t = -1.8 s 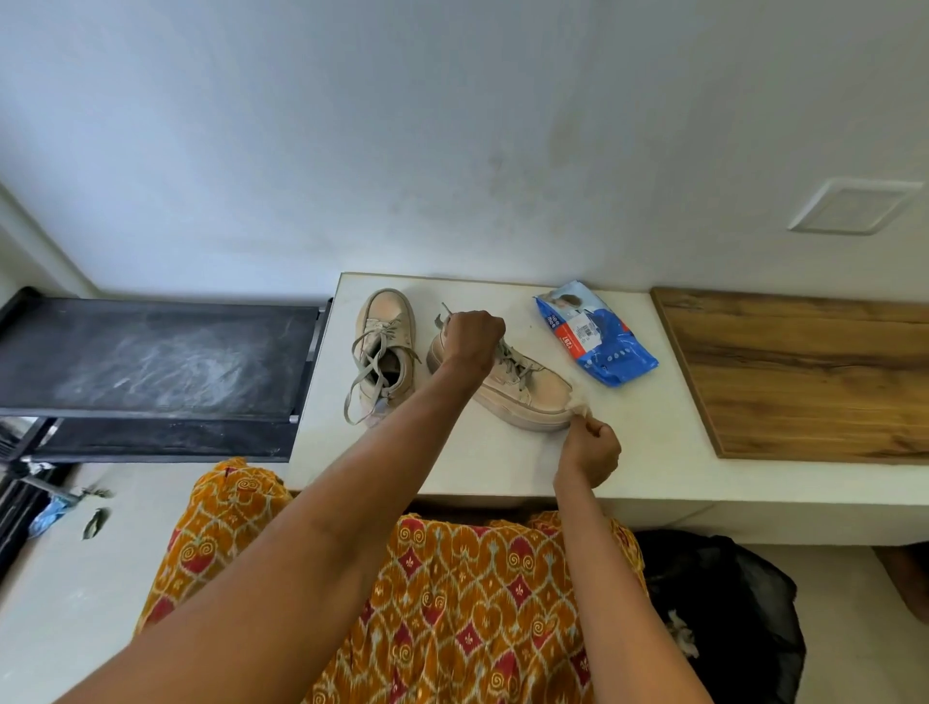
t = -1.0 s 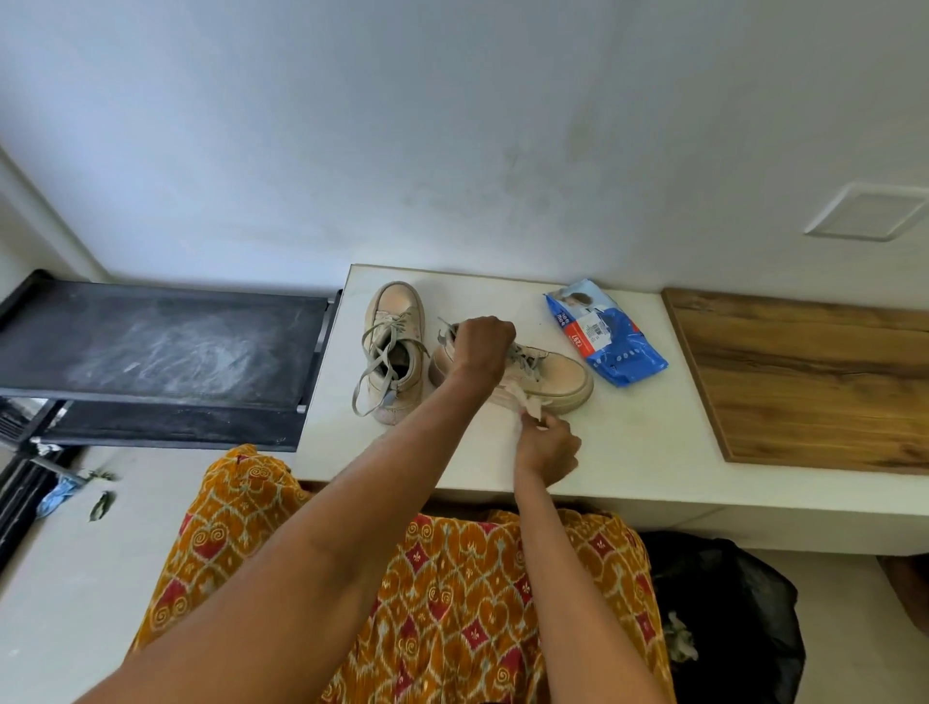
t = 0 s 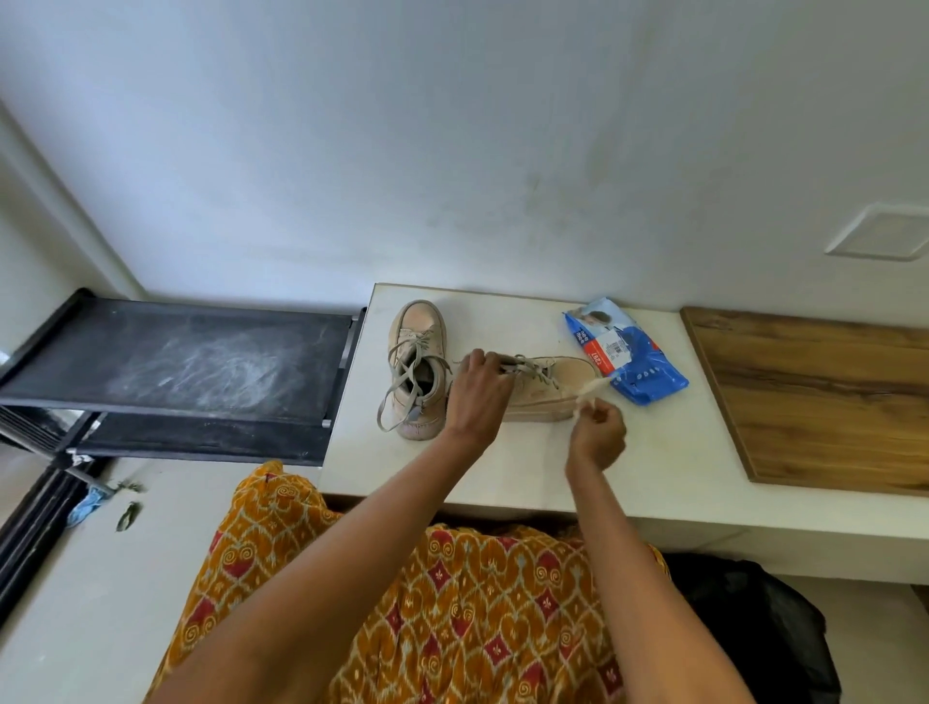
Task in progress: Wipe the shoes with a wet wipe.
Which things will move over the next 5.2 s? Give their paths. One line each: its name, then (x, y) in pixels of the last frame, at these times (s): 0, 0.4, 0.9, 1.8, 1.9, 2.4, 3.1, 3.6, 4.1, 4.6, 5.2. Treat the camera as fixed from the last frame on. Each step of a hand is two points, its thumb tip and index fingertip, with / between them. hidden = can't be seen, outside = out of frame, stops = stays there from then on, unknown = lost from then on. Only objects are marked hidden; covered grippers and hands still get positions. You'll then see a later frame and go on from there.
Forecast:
beige lace-up sneaker: (531, 386) (526, 378) (519, 383) (502, 373) stops
crumpled wet wipe: (591, 389) (522, 400) (562, 388) (518, 418) (507, 430) (539, 405) (535, 416) (540, 403) (542, 399) (539, 420) (537, 416)
left hand: (486, 400)/(507, 382) (491, 402)/(505, 398) (473, 393)/(490, 390) (483, 403)/(496, 402) (485, 403)/(499, 400) (509, 403)/(514, 405) (505, 427)/(518, 396) (503, 425)/(518, 396) (502, 434)/(517, 403) (514, 451)/(514, 410) (516, 431)/(523, 392)
right hand: (589, 403)/(591, 402) (524, 407)/(520, 403) (564, 400)/(563, 391) (515, 425)/(512, 417) (506, 442)/(505, 434) (546, 417)/(540, 406) (523, 432)/(523, 421) (548, 401)/(552, 392) (543, 400)/(546, 389) (547, 419)/(550, 410) (541, 417)/(545, 409)

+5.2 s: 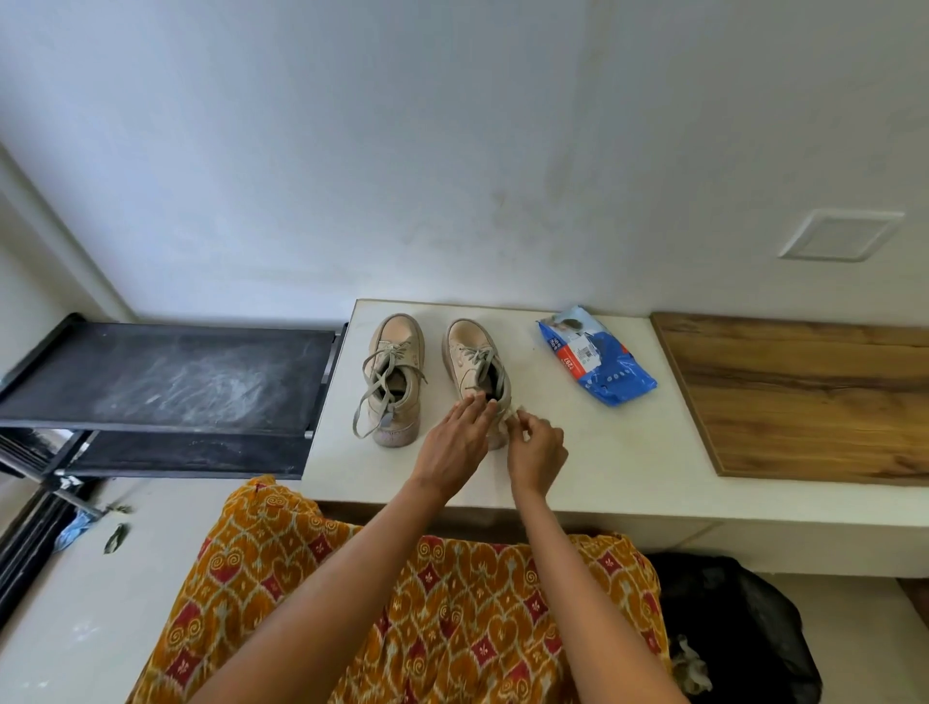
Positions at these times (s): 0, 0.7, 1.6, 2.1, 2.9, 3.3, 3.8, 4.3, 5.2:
beige lace-up sneaker: (478, 375) (476, 374) (475, 374) (475, 380) (475, 379) (483, 386) (498, 385) (505, 379) (484, 387)
crumpled wet wipe: (509, 418) (517, 413) (502, 443) (475, 445) (454, 406) (486, 454) (454, 380) (472, 389) (463, 419)
left hand: (488, 432)/(494, 394) (480, 430)/(493, 392) (482, 428)/(497, 386) (467, 458)/(471, 456) (447, 414)/(455, 406) (477, 458)/(474, 450) (452, 387)/(456, 391) (475, 400)/(488, 402) (460, 424)/(467, 420)
right hand: (513, 418)/(518, 412) (517, 411)/(517, 406) (505, 447)/(506, 439) (472, 453)/(467, 446) (483, 407)/(492, 400) (510, 413)/(516, 408) (520, 410)/(524, 389) (527, 420)/(525, 390) (499, 425)/(505, 394)

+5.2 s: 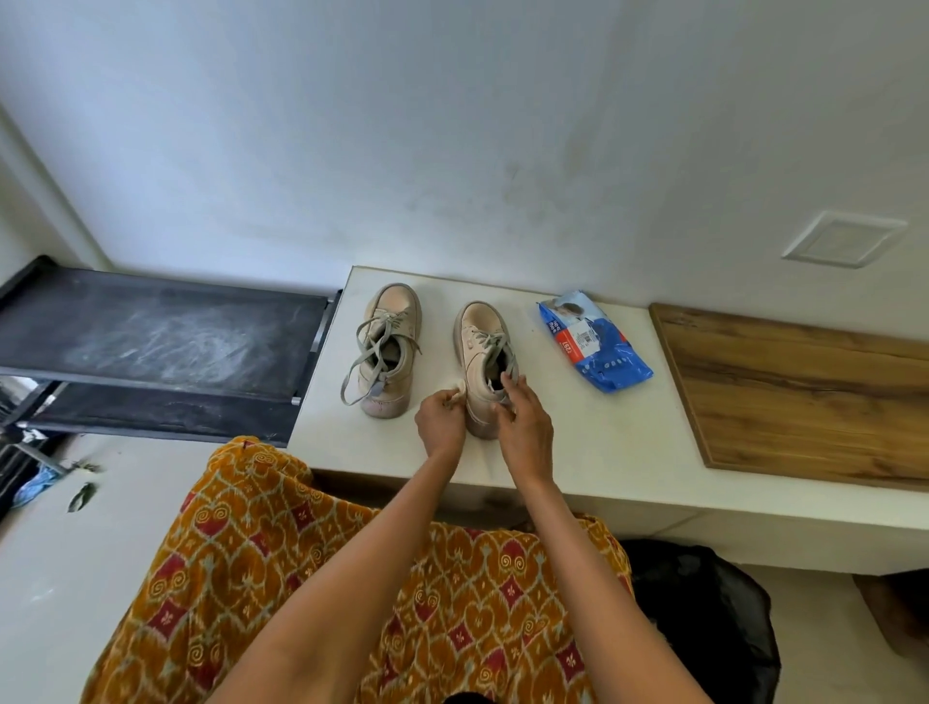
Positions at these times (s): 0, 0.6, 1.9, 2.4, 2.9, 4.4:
beige lace-up sneaker: (485, 363) (479, 365) (478, 384) (479, 380) (481, 378) (474, 331)
crumpled wet wipe: (459, 395) (464, 429) (489, 417) (527, 337) (532, 341) (519, 350)
left hand: (456, 399)/(463, 396) (468, 434)/(466, 433) (440, 423)/(450, 400) (447, 427)/(458, 401) (450, 417)/(459, 395) (494, 361)/(496, 362)
right hand: (497, 402)/(505, 371) (481, 424)/(498, 399) (490, 420)/(485, 417) (546, 332)/(536, 324) (545, 338)/(535, 334) (522, 359)/(518, 348)

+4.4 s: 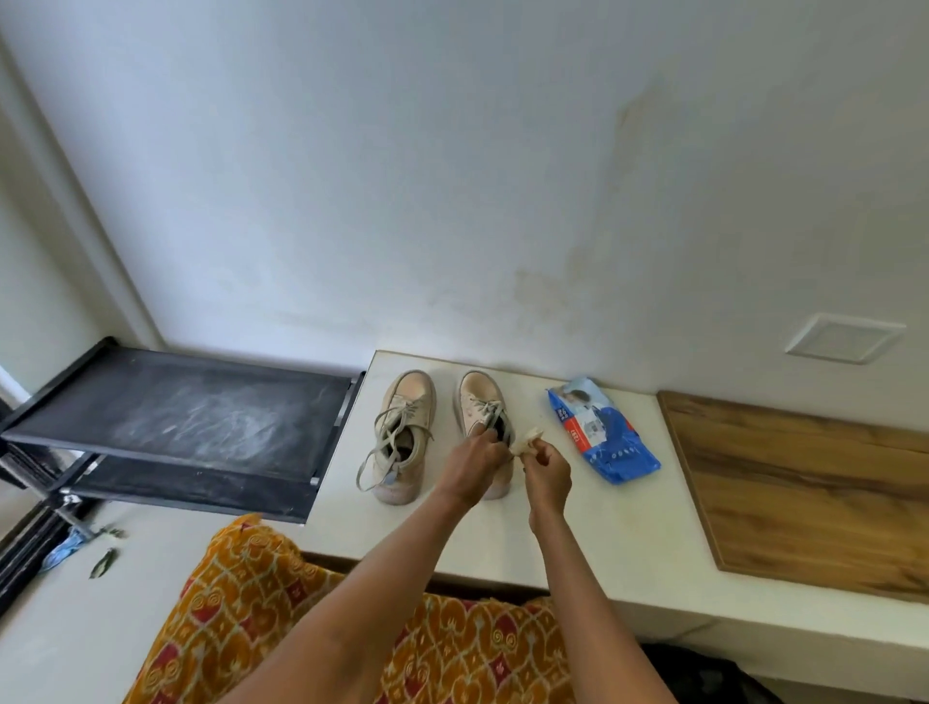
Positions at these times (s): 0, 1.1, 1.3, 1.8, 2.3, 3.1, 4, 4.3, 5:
beige lace-up sneaker: (404, 434) (401, 431) (396, 444) (386, 479) stops
crumpled wet wipe: (525, 443) (490, 486) stops
left hand: (501, 454)/(503, 455) (375, 461)/(385, 451) (364, 480)/(379, 463) (354, 537)/(355, 533) (349, 458)/(353, 456) (352, 487)/(350, 489) (371, 478)/(371, 476) (371, 494)/(380, 484) (365, 470)/(365, 477)
right hand: (528, 452)/(524, 441) (409, 452)/(416, 436) (404, 465)/(405, 451) (398, 488)/(402, 466) (393, 484)/(409, 469) (391, 448)/(387, 452) (371, 502)/(366, 489) (381, 493)/(382, 490) (373, 468)/(379, 475)

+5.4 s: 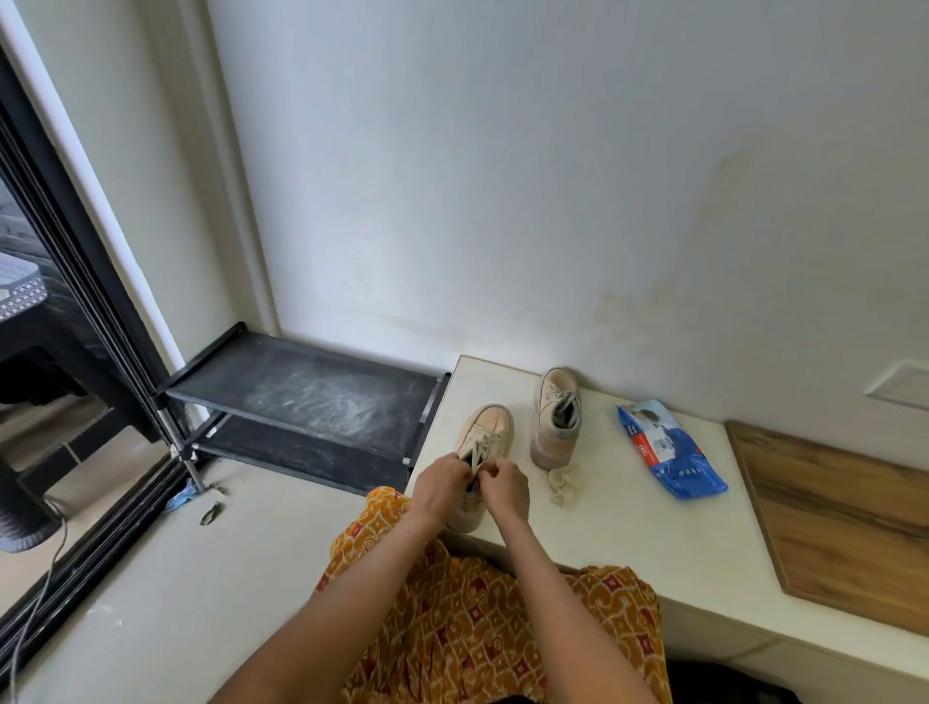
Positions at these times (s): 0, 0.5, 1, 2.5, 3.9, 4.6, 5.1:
beige lace-up sneaker: (479, 456) (475, 459) (478, 458) (480, 453) (479, 439) (463, 431) (460, 427)
crumpled wet wipe: (563, 485) (563, 485) (563, 485) (563, 485) (494, 452) (470, 430) (483, 427)
left hand: (469, 471)/(467, 477) (456, 478)/(460, 473) (459, 471)/(463, 472) (493, 491)/(482, 486) (462, 505)/(470, 486) (455, 499)/(445, 462) (450, 487)/(440, 448)
right hand: (486, 471)/(478, 473) (459, 471)/(463, 477) (476, 473)/(476, 472) (525, 465)/(519, 462) (495, 460)/(495, 459) (468, 434)/(466, 435) (482, 429)/(482, 436)

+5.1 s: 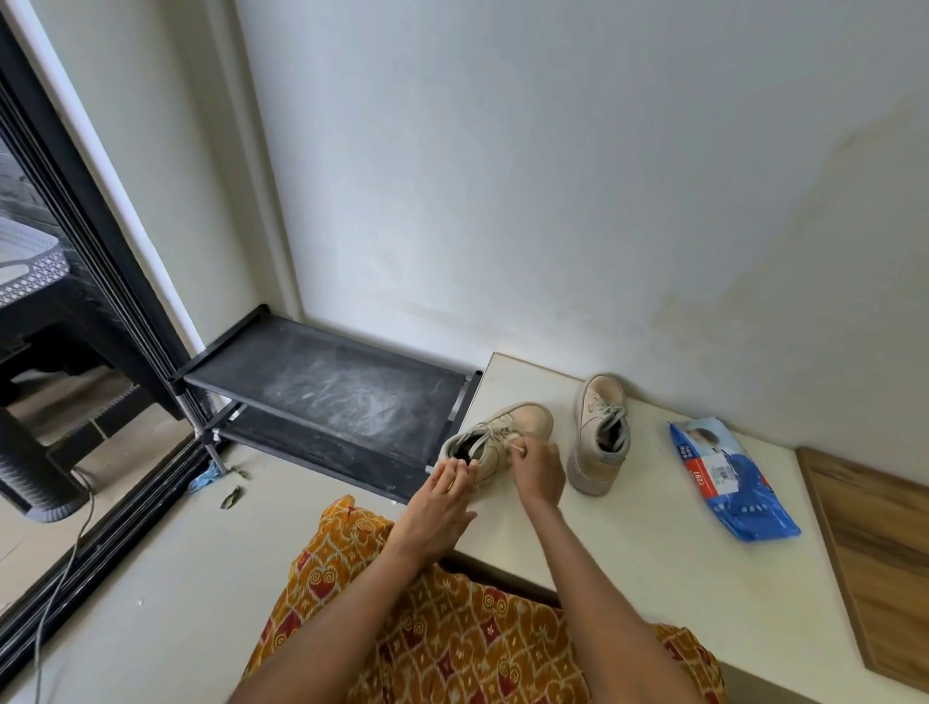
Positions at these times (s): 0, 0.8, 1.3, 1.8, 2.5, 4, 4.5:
crumpled wet wipe: (515, 443) (475, 438) (486, 473) (502, 445) (496, 461) (509, 408) (493, 407)
right hand: (515, 445)/(514, 452) (483, 444)/(479, 439) (484, 475)/(482, 470) (510, 453)/(505, 442) (501, 464)/(496, 457) (518, 427)/(505, 421) (503, 426)/(490, 417)

